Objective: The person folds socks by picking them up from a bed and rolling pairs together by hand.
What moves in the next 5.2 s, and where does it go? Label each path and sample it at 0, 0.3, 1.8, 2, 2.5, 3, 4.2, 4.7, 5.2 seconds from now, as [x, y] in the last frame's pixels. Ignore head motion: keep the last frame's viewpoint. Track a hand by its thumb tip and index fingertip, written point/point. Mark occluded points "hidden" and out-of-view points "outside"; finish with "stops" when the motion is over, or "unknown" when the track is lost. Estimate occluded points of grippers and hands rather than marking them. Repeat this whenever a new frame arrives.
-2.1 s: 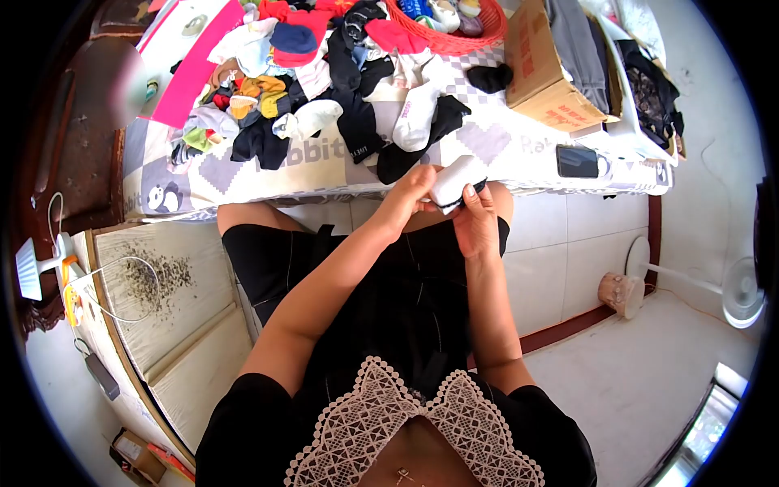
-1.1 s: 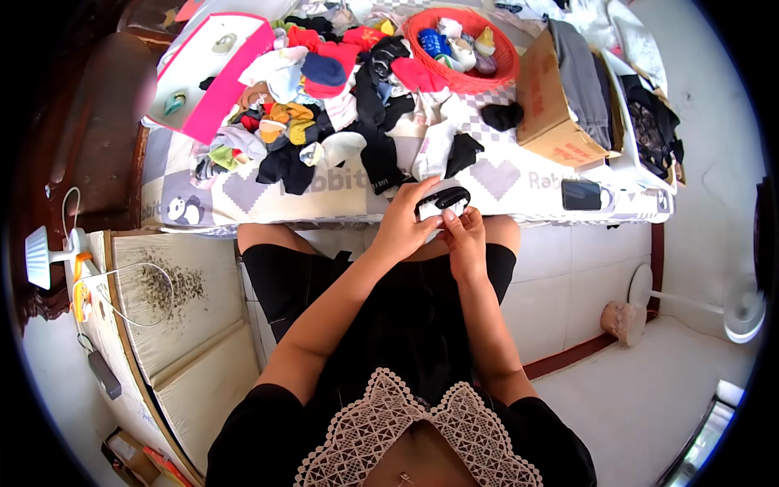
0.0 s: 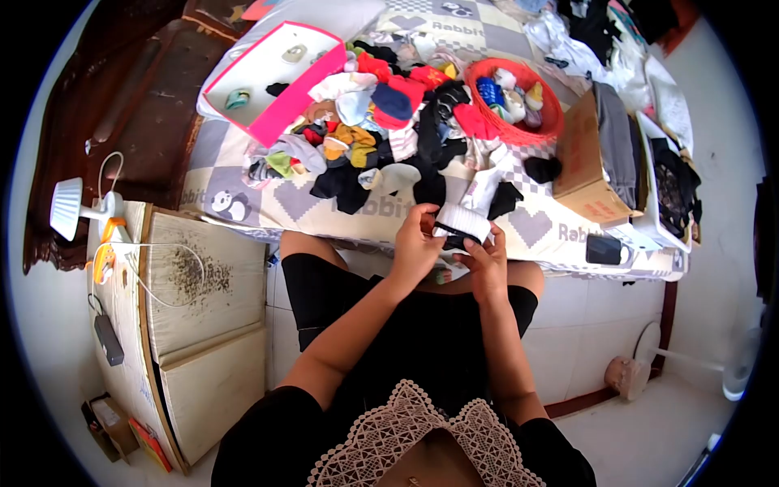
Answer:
white and black rolled socks: [461, 225] [457, 230] [417, 210] [414, 208] [327, 115] [265, 79] stops
teal rolled socks: [237, 97] [237, 97] [237, 97] [237, 97] [237, 97] [237, 97] [237, 97] [284, 84] [372, 71]
left hand: [443, 238]/[438, 209] [434, 242]/[431, 223] [400, 231]/[392, 196] [394, 225]/[387, 196] [285, 131]/[303, 118] [360, 173]/[358, 162] [382, 174]/[371, 152] [246, 87]/[244, 79] [254, 100]/[254, 92]
right hand: [469, 240]/[483, 223] [467, 241]/[476, 228] [426, 239]/[432, 213] [424, 236]/[430, 212] [438, 239]/[432, 229] [444, 251]/[437, 244] [406, 198]/[402, 185] [404, 203]/[404, 195] [401, 203]/[401, 193]

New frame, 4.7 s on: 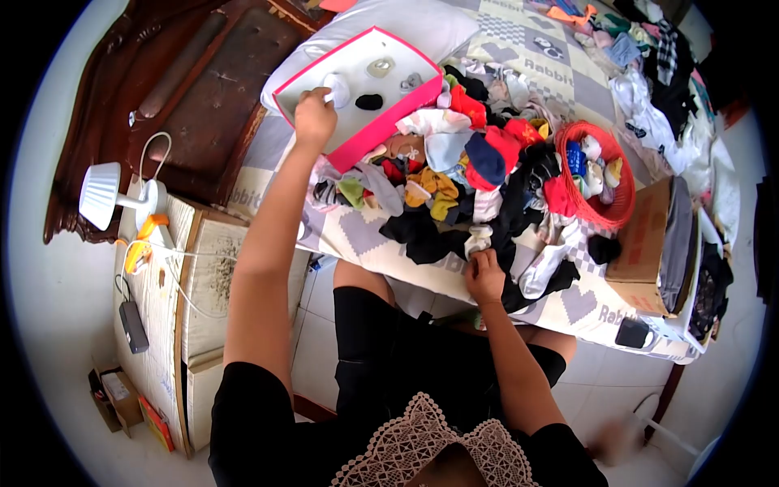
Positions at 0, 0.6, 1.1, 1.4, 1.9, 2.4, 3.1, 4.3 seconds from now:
teal rolled socks: [397, 121] [501, 132] [566, 148] [584, 189] stops
red sock with gold print: [503, 146] [503, 146] [507, 144] [509, 142] [506, 159] [506, 159] [457, 152] [436, 221]
left hand: [328, 103]/[326, 91] [330, 111]/[331, 101] [554, 157]/[558, 120] [509, 198]/[522, 176] [462, 242]/[474, 228] [469, 245]/[484, 228] [435, 149]/[433, 144] [428, 268]/[431, 259]
right hand: [472, 264]/[474, 258] [469, 264]/[472, 254] [473, 266]/[476, 255] [473, 266]/[476, 256] [505, 235]/[507, 229] [572, 224]/[580, 213] [521, 229]/[519, 221] [509, 145]/[518, 140]

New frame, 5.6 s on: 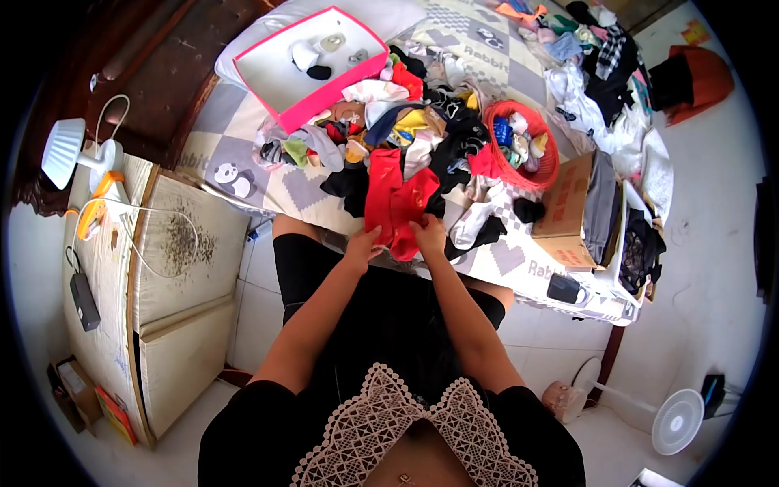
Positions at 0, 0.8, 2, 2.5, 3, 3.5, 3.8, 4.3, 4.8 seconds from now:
red sock with gold print: [381, 195] [384, 194] [417, 263] [515, 280] [503, 279] [525, 240] [452, 246] [440, 258] [430, 252]
red sock with gold print: [411, 212] [400, 200] [419, 264] [516, 280] [502, 280] [524, 240] [453, 248] [440, 259] [443, 254]
black sock with white lettering: [433, 213] [433, 213] [433, 213] [433, 213] [426, 184] [420, 200] stops
left hand: [379, 227]/[379, 226] [384, 247]/[392, 229] [403, 224]/[406, 214] [441, 268]/[449, 257] [413, 183]/[414, 175] [461, 244]/[453, 244] [442, 241]/[452, 249] [429, 256]/[438, 257] [415, 255]/[423, 259]
right hand: [410, 224]/[423, 216] [383, 217]/[386, 217] [426, 276]/[426, 269] [528, 270]/[522, 263] [522, 280]/[515, 276] [536, 269]/[534, 251] [458, 271]/[455, 269] [465, 251]/[472, 248] [473, 234]/[472, 235]

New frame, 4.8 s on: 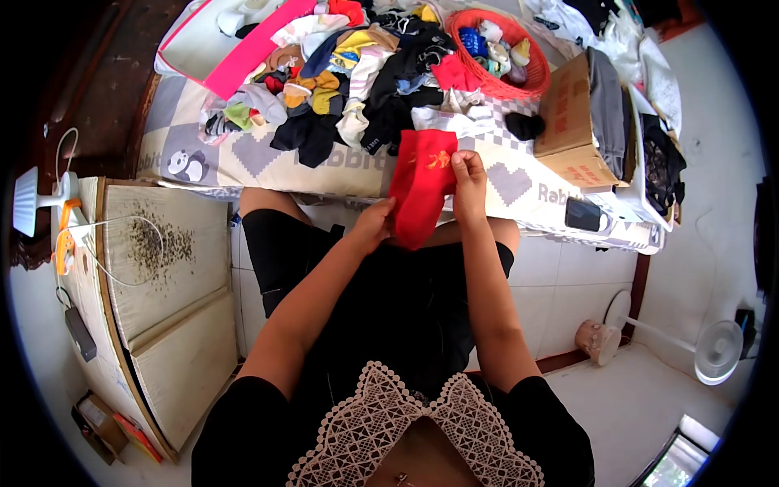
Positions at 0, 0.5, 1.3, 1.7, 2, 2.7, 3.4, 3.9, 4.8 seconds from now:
red sock with gold print: [409, 189] [410, 188] [425, 195] [427, 196] [432, 192] [457, 189] [417, 199] [405, 191] [405, 191]
red sock with gold print: [425, 189] [419, 186] [429, 195] [429, 196] [434, 193] [459, 189] [420, 199] [408, 192] [407, 192]
left hand: [393, 197]/[405, 200] [409, 217]/[410, 203] [387, 209]/[388, 203] [389, 203]/[385, 206] [393, 196]/[385, 204] [414, 200]/[433, 219] [405, 193]/[414, 179] [378, 184]/[406, 179] [410, 215]/[419, 210]
right hand: [454, 156]/[454, 158] [436, 158]/[447, 156] [466, 169]/[477, 166] [464, 167]/[473, 160] [467, 158]/[472, 158] [448, 216]/[456, 197] [440, 252]/[439, 238] [430, 243]/[428, 229] [421, 223]/[423, 222]

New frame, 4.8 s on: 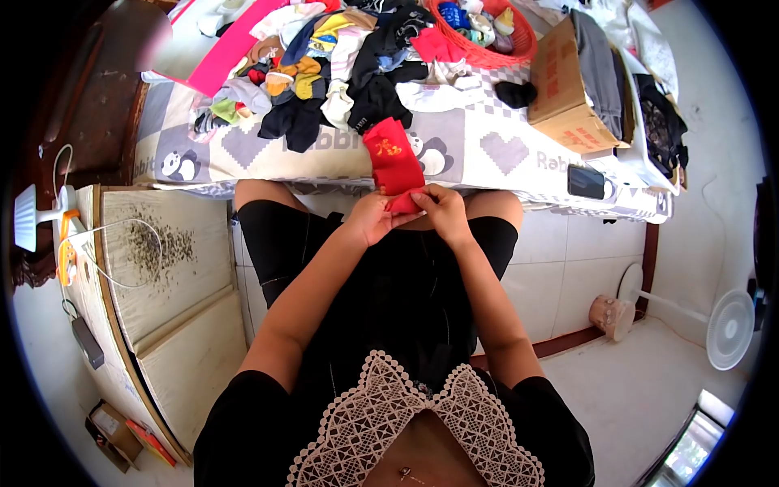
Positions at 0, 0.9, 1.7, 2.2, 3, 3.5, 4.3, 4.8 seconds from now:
red sock with gold print: [394, 166] [405, 173] [406, 175] [416, 175] [429, 182] [405, 182] [399, 178] [416, 189]
red sock with gold print: [397, 166] [406, 173] [408, 175] [416, 175] [429, 182] [405, 182] [399, 178] [416, 189]
left hand: [401, 189]/[410, 184] [398, 196]/[411, 186] [404, 186]/[415, 181] [409, 187]/[417, 175] [417, 190]/[421, 169] [404, 175]/[414, 168] [396, 172]/[394, 163] [407, 180]/[410, 171]
right hand: [413, 196]/[416, 196] [414, 200]/[417, 192] [421, 203]/[426, 188] [425, 186]/[433, 192] [441, 183]/[436, 174] [419, 198]/[418, 185] [430, 182]/[438, 190] [434, 179]/[423, 176]

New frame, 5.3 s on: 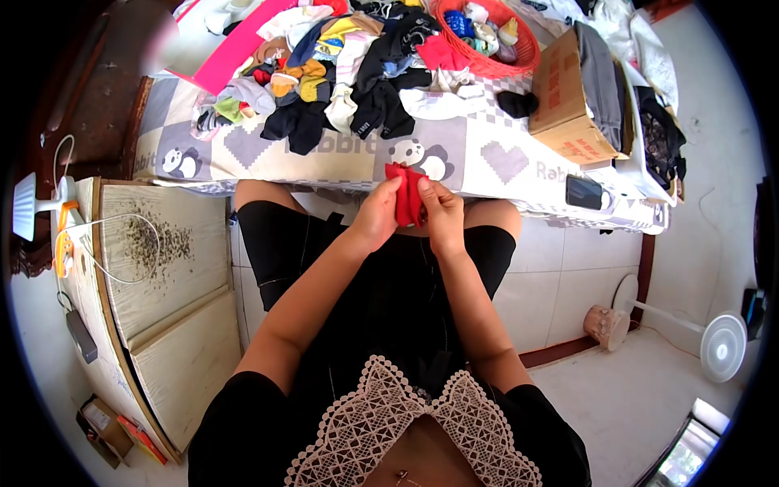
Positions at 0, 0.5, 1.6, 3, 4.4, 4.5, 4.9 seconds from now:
red sock with gold print: [407, 195] [405, 185] [414, 188] [436, 213] [409, 178] [405, 178] [399, 182]
red sock with gold print: [407, 195] [405, 185] [414, 188] [436, 213] [409, 178] [405, 178] [399, 182]
left hand: [400, 179]/[416, 170] [396, 170]/[398, 159] [409, 175]/[417, 177] [418, 217]/[430, 204] [391, 187]/[395, 182] [388, 189]/[392, 182] [388, 194]/[387, 178]
right hand: [421, 182]/[411, 187] [414, 192]/[416, 181] [430, 188]/[429, 187] [459, 182]/[451, 186] [417, 184]/[413, 175] [417, 185]/[413, 173] [414, 187]/[405, 170]

